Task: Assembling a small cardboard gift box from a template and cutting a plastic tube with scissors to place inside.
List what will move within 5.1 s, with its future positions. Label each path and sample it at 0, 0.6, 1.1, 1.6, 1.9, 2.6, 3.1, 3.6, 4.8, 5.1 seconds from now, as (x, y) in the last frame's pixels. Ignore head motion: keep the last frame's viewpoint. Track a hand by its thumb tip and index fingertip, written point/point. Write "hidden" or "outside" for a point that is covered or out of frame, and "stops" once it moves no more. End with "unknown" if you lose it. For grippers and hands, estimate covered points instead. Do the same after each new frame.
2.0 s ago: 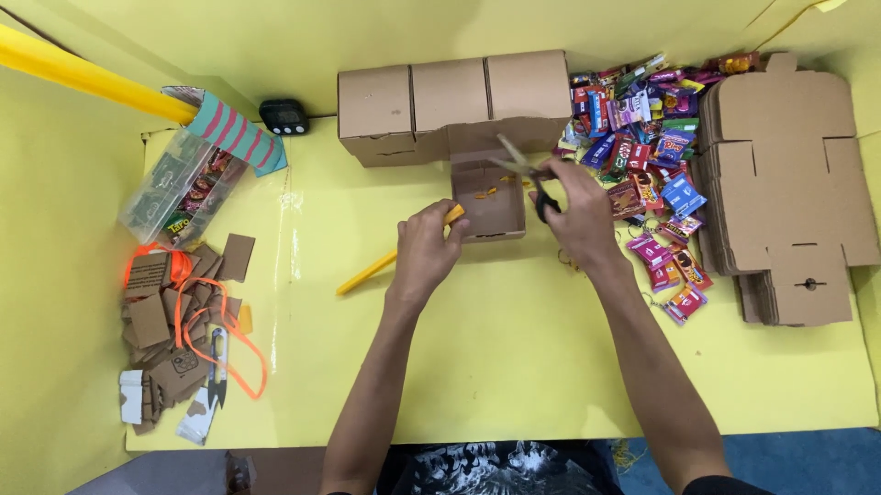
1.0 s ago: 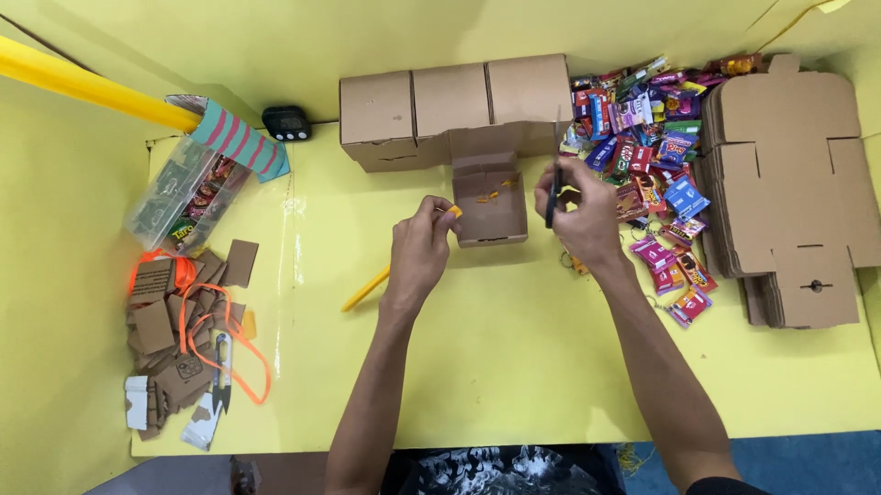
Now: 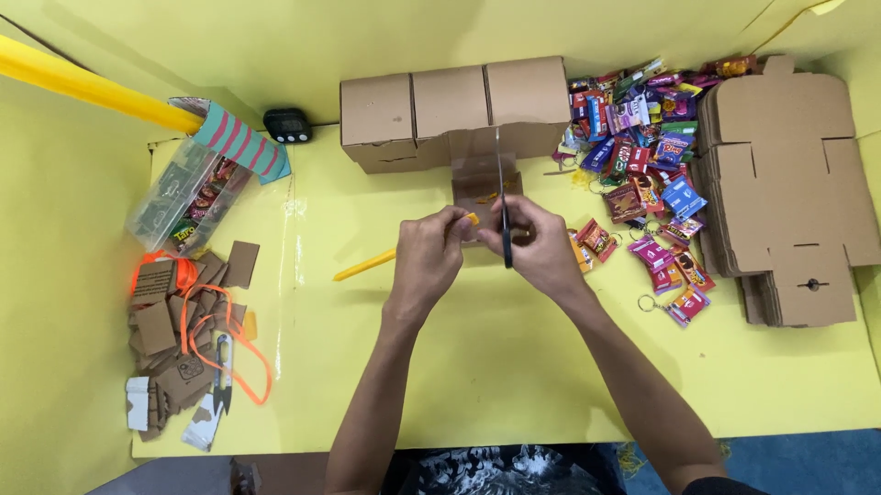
black-handled scissors: (502, 203) (489, 243) (488, 244) (489, 252) (489, 253) (484, 257) (486, 252) (488, 255) (483, 262) (488, 257)
left hand: (468, 219)/(473, 223) (464, 210)/(471, 218) (463, 217)/(471, 220) (460, 222)/(469, 228) (463, 226)/(471, 234) (452, 213)/(462, 220) (460, 221)/(466, 233) (463, 226)/(470, 234) (457, 231)/(467, 235) (450, 221)/(461, 216)
right hand: (480, 235)/(490, 212) (472, 272)/(477, 247) (475, 272)/(482, 262) (477, 275)/(487, 273) (478, 276)/(488, 281) (470, 285)/(477, 274) (474, 279)/(483, 275) (474, 286)/(483, 274) (472, 285)/(483, 292) (473, 281)/(482, 273)

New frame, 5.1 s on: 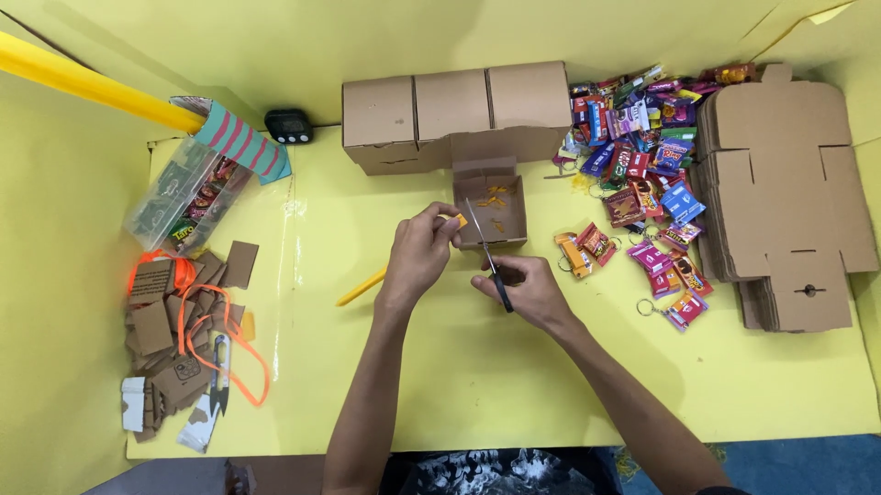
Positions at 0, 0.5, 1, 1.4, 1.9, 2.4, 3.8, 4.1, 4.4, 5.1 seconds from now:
black-handled scissors: (489, 258) (487, 261) (487, 261) (487, 262) (479, 265) (445, 261) (377, 241) stops
yellow plastic tube: (401, 263) (402, 264) (402, 264) (402, 265) (398, 276) (412, 283) (363, 279) stops
left hand: (452, 223)/(462, 218) (462, 232)/(470, 237) (464, 232)/(472, 239) (462, 234)/(469, 240) (453, 232)/(463, 235) (438, 227)/(445, 232) (401, 227)/(384, 214) (448, 225)/(431, 197) (460, 234)/(460, 209) (451, 235)/(453, 204)
right hand: (474, 283)/(482, 275) (472, 289)/(481, 278) (471, 287)/(483, 281) (477, 282)/(487, 289) (462, 293)/(468, 283) (461, 313)/(439, 251) (498, 215)/(481, 207) (488, 207)/(479, 212) (480, 205)/(474, 210) (498, 270)/(490, 274)

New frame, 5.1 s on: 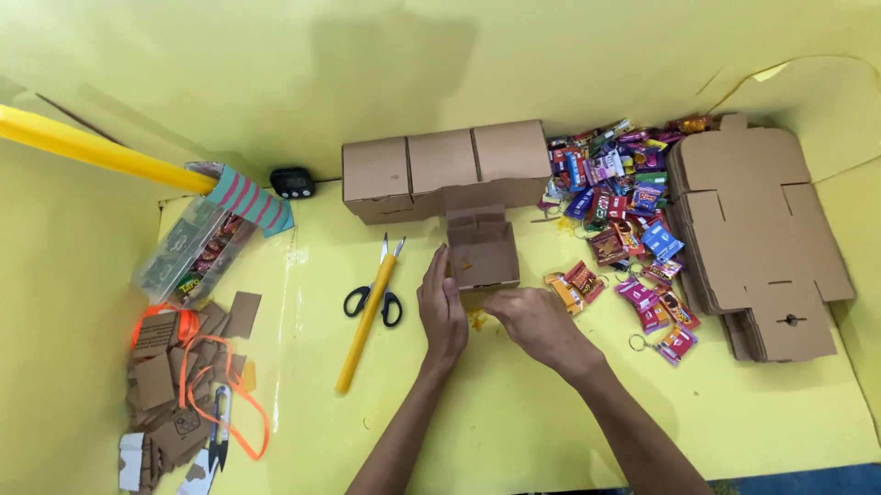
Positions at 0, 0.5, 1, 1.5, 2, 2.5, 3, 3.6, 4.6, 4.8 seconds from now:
thin yellow plastic strip: (465, 265) (468, 255) (471, 244) (474, 232) (469, 228) (477, 232) (474, 232) (474, 237) (467, 251) (465, 254)
left hand: (447, 279)/(448, 249) (438, 280)/(444, 253) (422, 291)/(439, 270) (481, 240)/(480, 226) (460, 225)/(465, 222) (471, 244)/(471, 235) (464, 233)/(463, 202) (454, 249)/(463, 250) (389, 270)/(398, 248) (415, 258)/(422, 230)
right hand: (493, 311)/(485, 315) (474, 271)/(478, 275) (465, 255)/(469, 256) (472, 239)/(474, 232) (477, 232)/(475, 230) (490, 218)/(490, 218) (478, 233)/(479, 230) (500, 228)/(493, 220) (484, 245)/(474, 245) (474, 248)/(468, 247)

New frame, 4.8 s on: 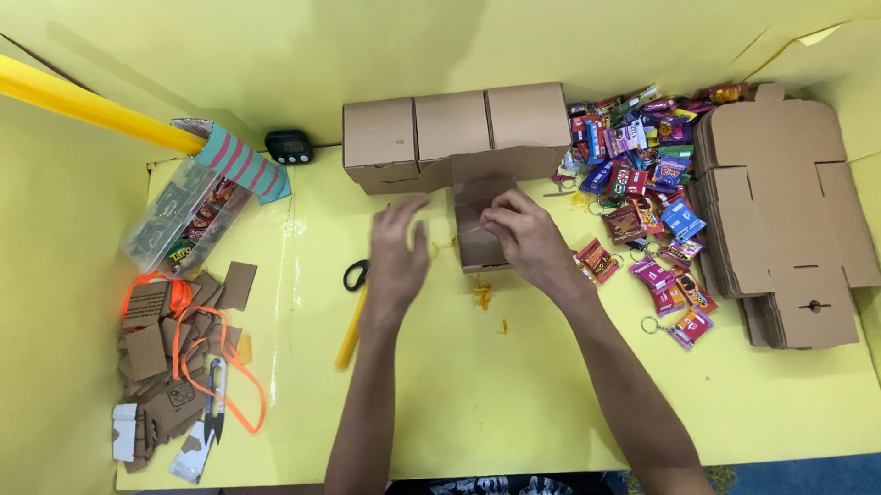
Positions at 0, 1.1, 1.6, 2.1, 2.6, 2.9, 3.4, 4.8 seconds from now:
left hand: (420, 231)/(429, 202) (458, 234)/(465, 234) (461, 235)/(469, 235) (451, 230)/(461, 229) (395, 247)/(398, 222) (457, 224)/(460, 196) (462, 226)/(465, 226) (467, 225)/(470, 224)
right hand: (485, 222)/(478, 221) (497, 219)/(490, 215) (490, 222)/(477, 218) (493, 222)/(487, 217) (500, 216)/(494, 213) (486, 226)/(480, 222) (509, 221)/(500, 216) (480, 225)/(475, 221)

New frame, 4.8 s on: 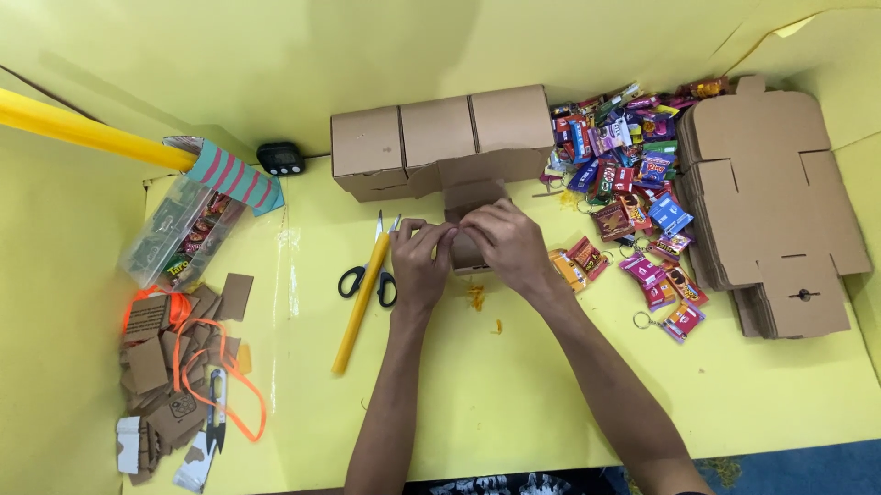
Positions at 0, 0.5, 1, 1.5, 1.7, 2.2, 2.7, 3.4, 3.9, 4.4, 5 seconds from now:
left hand: (455, 228)/(457, 227) (441, 226)/(441, 227) (452, 232)/(455, 231) (439, 228)/(439, 230) (425, 225)/(423, 230) (431, 234)/(427, 209) (443, 235)/(446, 234) (471, 239)/(457, 204) (457, 229)/(455, 228) (464, 229)/(463, 228) (456, 232)/(456, 230)
right hand: (468, 228)/(463, 224) (493, 212)/(483, 210) (470, 231)/(463, 224) (492, 225)/(486, 219) (491, 223)/(485, 217) (467, 229)/(462, 223) (496, 210)/(490, 206) (472, 227)/(469, 221) (492, 216)/(483, 214) (479, 230)/(467, 226) (480, 229)/(470, 224)

